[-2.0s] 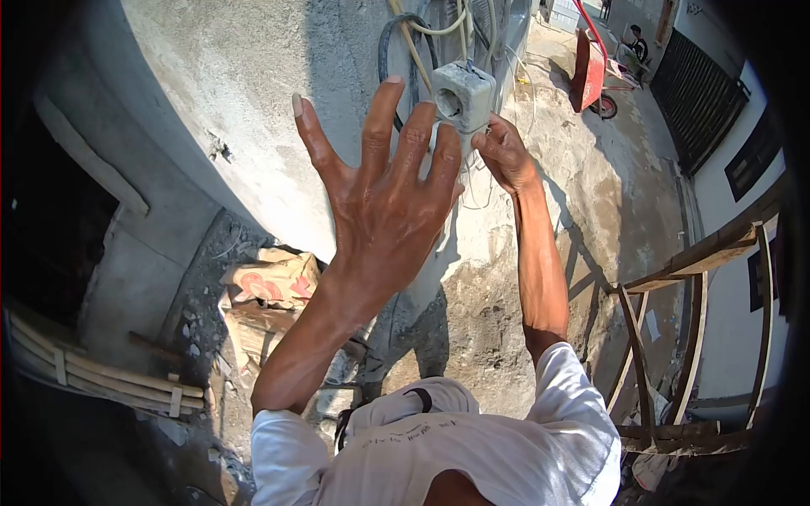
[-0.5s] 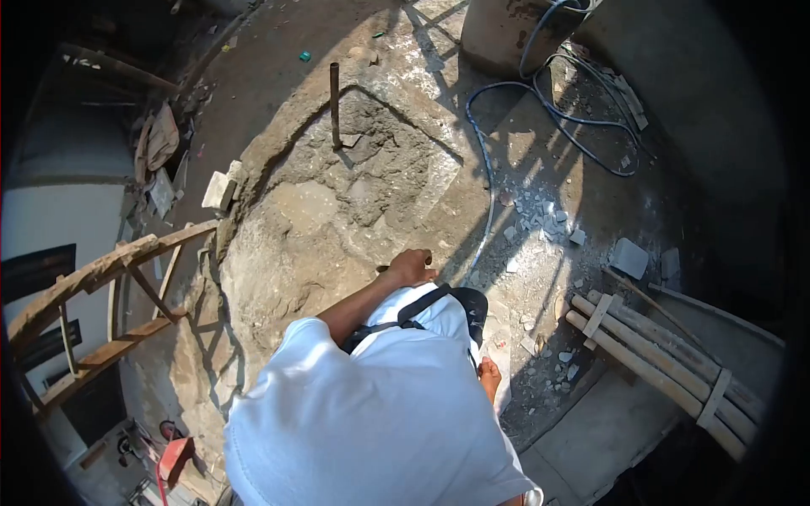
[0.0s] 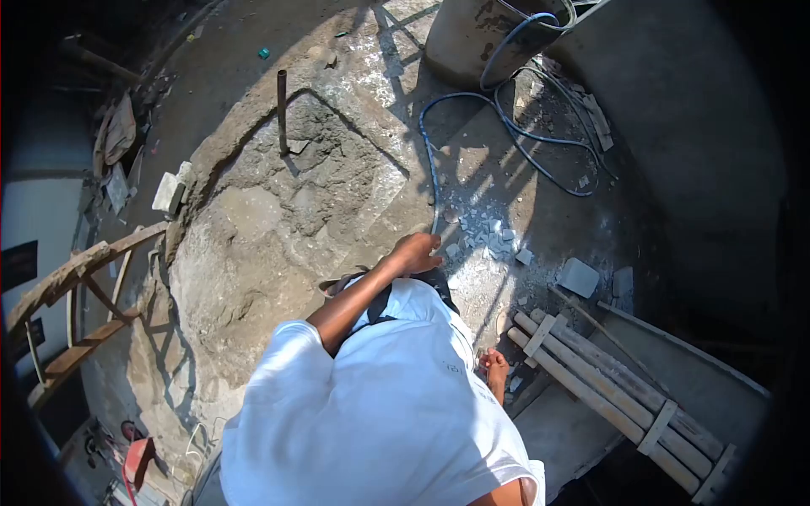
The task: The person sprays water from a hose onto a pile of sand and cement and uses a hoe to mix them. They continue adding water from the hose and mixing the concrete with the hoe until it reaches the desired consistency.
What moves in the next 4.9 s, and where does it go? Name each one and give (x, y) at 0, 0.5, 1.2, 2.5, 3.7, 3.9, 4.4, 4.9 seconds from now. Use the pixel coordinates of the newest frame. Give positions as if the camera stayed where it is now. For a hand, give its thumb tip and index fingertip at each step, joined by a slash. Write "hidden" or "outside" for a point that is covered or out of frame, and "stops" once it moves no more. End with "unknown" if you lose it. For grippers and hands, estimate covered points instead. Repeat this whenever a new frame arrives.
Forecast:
wooden-handled hoe: (282, 121) (282, 121) (282, 121) (282, 121) (288, 118) (287, 120) (283, 127) (256, 140)
left hand: (440, 261)/(435, 248) (438, 161)/(428, 150) outside (483, 4)/(499, 6) (361, 86)/(365, 93) (321, 90)/(325, 96) (290, 109)/(293, 103) (250, 124)/(254, 119)
right hand: (491, 347)/(487, 347) (491, 259)/(488, 260) (522, 57)/(520, 59) (374, 53)/(369, 62) (294, 95)/(291, 92) (295, 98)/(295, 94) (268, 117)/(286, 104) (255, 130)/(261, 128)

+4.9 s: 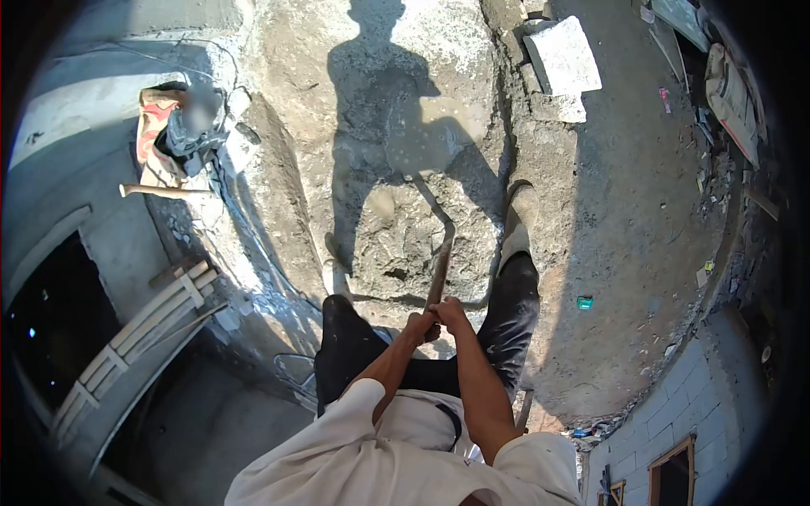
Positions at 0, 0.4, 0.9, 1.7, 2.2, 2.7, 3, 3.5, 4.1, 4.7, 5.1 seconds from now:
wooden-handled hoe: (440, 271) (379, 259) (318, 259) (271, 82) (309, 63) (332, 111) (340, 23) (404, 90) (267, 38) (271, 139) (223, 93)
left hand: (440, 307)/(437, 317) (376, 313)/(373, 315) (273, 290)/(274, 275) (347, 216)/(340, 206) (349, 137)/(345, 136) (377, 203)/(371, 202) (393, 106)/(385, 99) (426, 175)/(418, 166) (310, 105)/(302, 101) (325, 208)/(321, 204) (284, 151)/(278, 149)
right hand: (427, 302)/(436, 296) (380, 285)/(387, 289) (379, 246)/(379, 252) (282, 97)/(300, 74) (332, 95)/(342, 79) (350, 159)/(360, 155) (347, 57)/(356, 45) (411, 122)/(418, 122) (281, 63)/(283, 64) (303, 169)/(308, 167) (251, 122)/(254, 120)

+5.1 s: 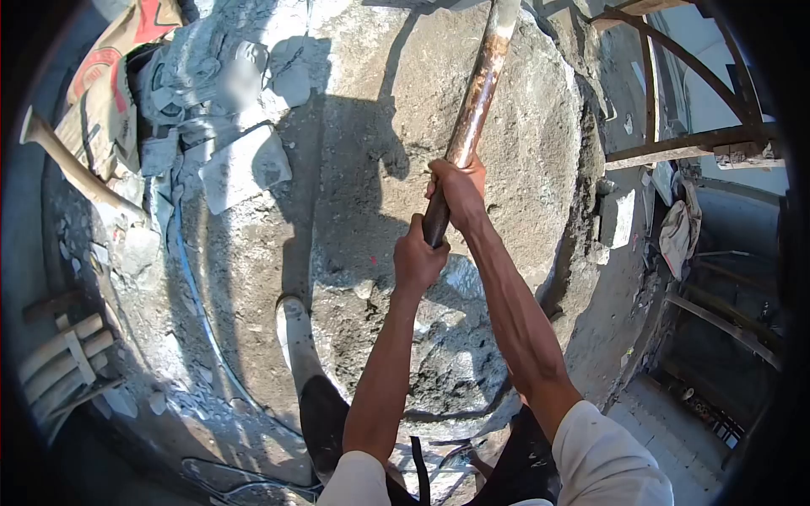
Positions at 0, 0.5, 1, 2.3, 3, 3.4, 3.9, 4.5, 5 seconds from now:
wooden-handled hoe: (483, 82) (388, 171) (532, 120) (613, 138) (573, 252) (593, 165) (480, 190) (536, 227) (526, 276)
left hand: (444, 237)/(428, 227) (399, 299)/(385, 293) (491, 264)/(477, 255) (577, 206)/(571, 194) (537, 339)/(533, 328) (537, 246)/(534, 232) (456, 296)/(445, 282) (475, 344)/(463, 338) (482, 388)/(472, 384)
right hand: (431, 158)/(442, 160) (370, 236)/(382, 230) (491, 193)/(501, 179) (591, 154)/(591, 152) (554, 292)/(556, 293) (559, 192)/(559, 194) (453, 228)/(457, 231) (506, 285)/(509, 287) (490, 343)/(493, 344)

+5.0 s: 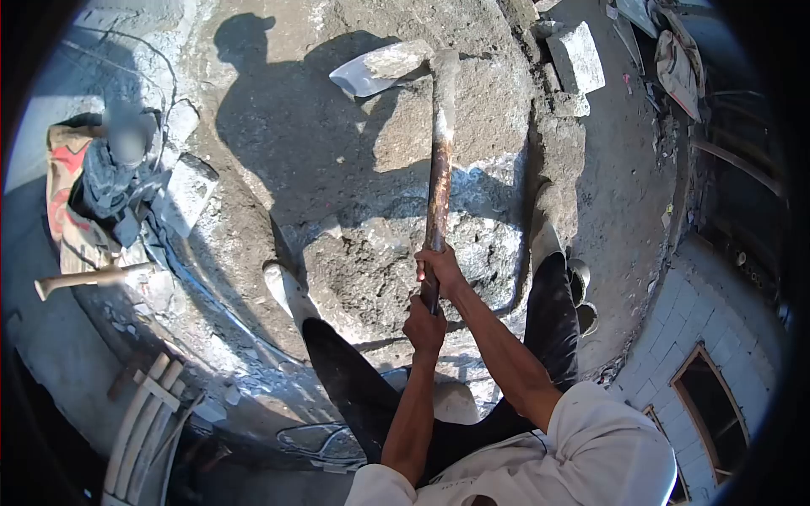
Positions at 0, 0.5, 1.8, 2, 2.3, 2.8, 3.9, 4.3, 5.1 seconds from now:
wooden-handled hoe: (440, 164) (517, 268) (485, 483) (502, 463) (525, 410) (541, 375) (553, 376) (556, 381) (460, 376)
cement-coated bucket: (578, 278) (578, 278) (578, 278) (578, 278) (578, 278) (578, 279) (600, 222) stops
cement-coated bucket with yellow handle: (585, 319) (585, 319) (585, 319) (585, 319) (585, 319) (585, 319) (582, 319) (593, 299) (584, 286)
left hand: (435, 297)/(420, 295) (506, 393)/(489, 385) (481, 500)/(478, 500) (496, 486)/(493, 487) (522, 460)/(521, 457) (549, 441)/(549, 446) (560, 425)/(556, 422) (558, 430)/(556, 425) (485, 427)/(477, 417)
right hand: (415, 251)/(421, 250) (489, 323)/(494, 317) (578, 413)/(577, 410) (579, 386)/(577, 383) (569, 321)/(568, 315) (586, 282)/(586, 279) (595, 320)/(588, 320) (611, 312)/(608, 309) (447, 379)/(453, 362)

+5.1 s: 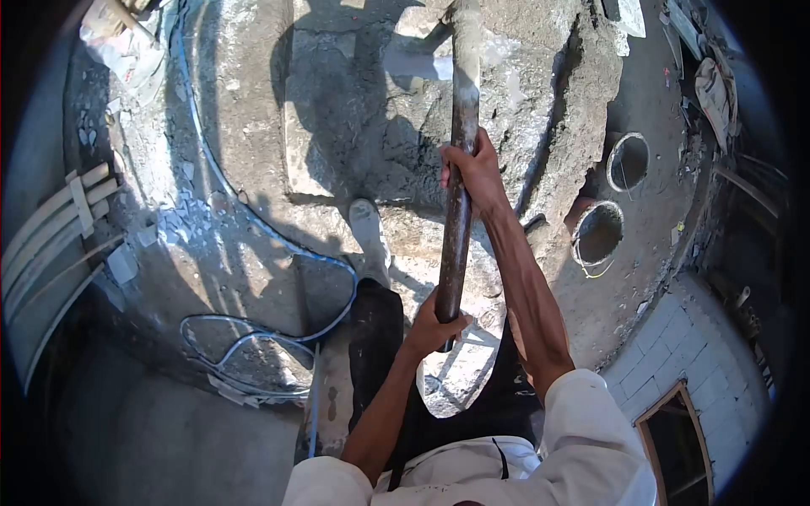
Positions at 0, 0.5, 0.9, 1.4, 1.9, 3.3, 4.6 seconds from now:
wooden-handled hoe: (462, 164) (380, 197) (429, 210) (586, 283) (620, 287) (548, 165) (606, 290)
left hand: (471, 316)/(459, 295) (410, 277)/(405, 280) (456, 290)/(450, 294) (601, 376)/(589, 373) (565, 347)/(563, 332) (558, 243)/(548, 237) (531, 359)/(530, 341)
right hand: (443, 147)/(457, 131) (370, 176)/(383, 163) (409, 184)/(417, 180) (566, 242)/(561, 240) (620, 276)/(621, 280) (539, 146)/(555, 136) (599, 288)/(604, 291)

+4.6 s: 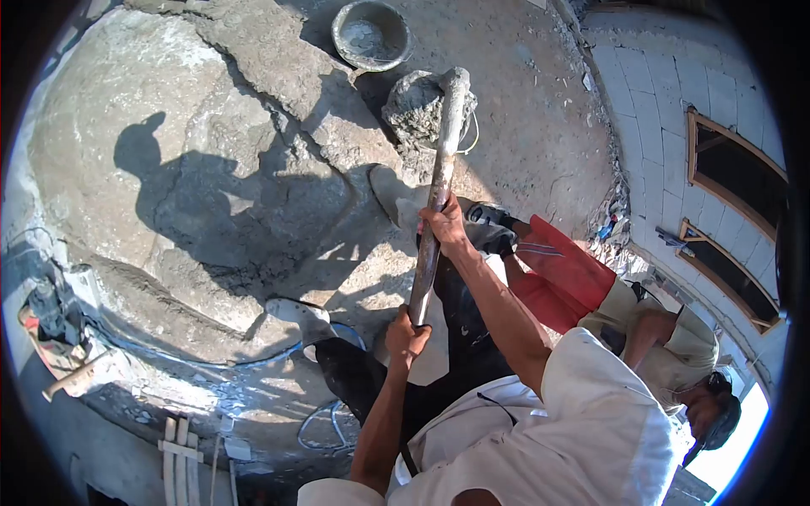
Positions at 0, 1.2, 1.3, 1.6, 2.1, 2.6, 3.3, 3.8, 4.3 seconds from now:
wooden-handled hoe: (440, 190) (283, 242) (282, 246) (308, 213) (420, 179) (366, 181) (278, 296) (276, 243) (385, 62)
left hand: (424, 323)/(410, 310) (314, 280)/(317, 287) (305, 279)/(311, 287) (384, 274)/(379, 276) (381, 323)/(365, 305) (382, 323)/(361, 317) (324, 338)/(324, 341) (314, 306)/(341, 307) (410, 204)/(389, 193)
right hand: (419, 207)/(435, 196) (278, 236)/(286, 231) (277, 234)/(284, 232) (295, 195)/(304, 200) (393, 195)/(404, 195) (342, 214)/(349, 211) (277, 289)/(282, 274) (274, 225)/(282, 227) (367, 50)/(379, 53)

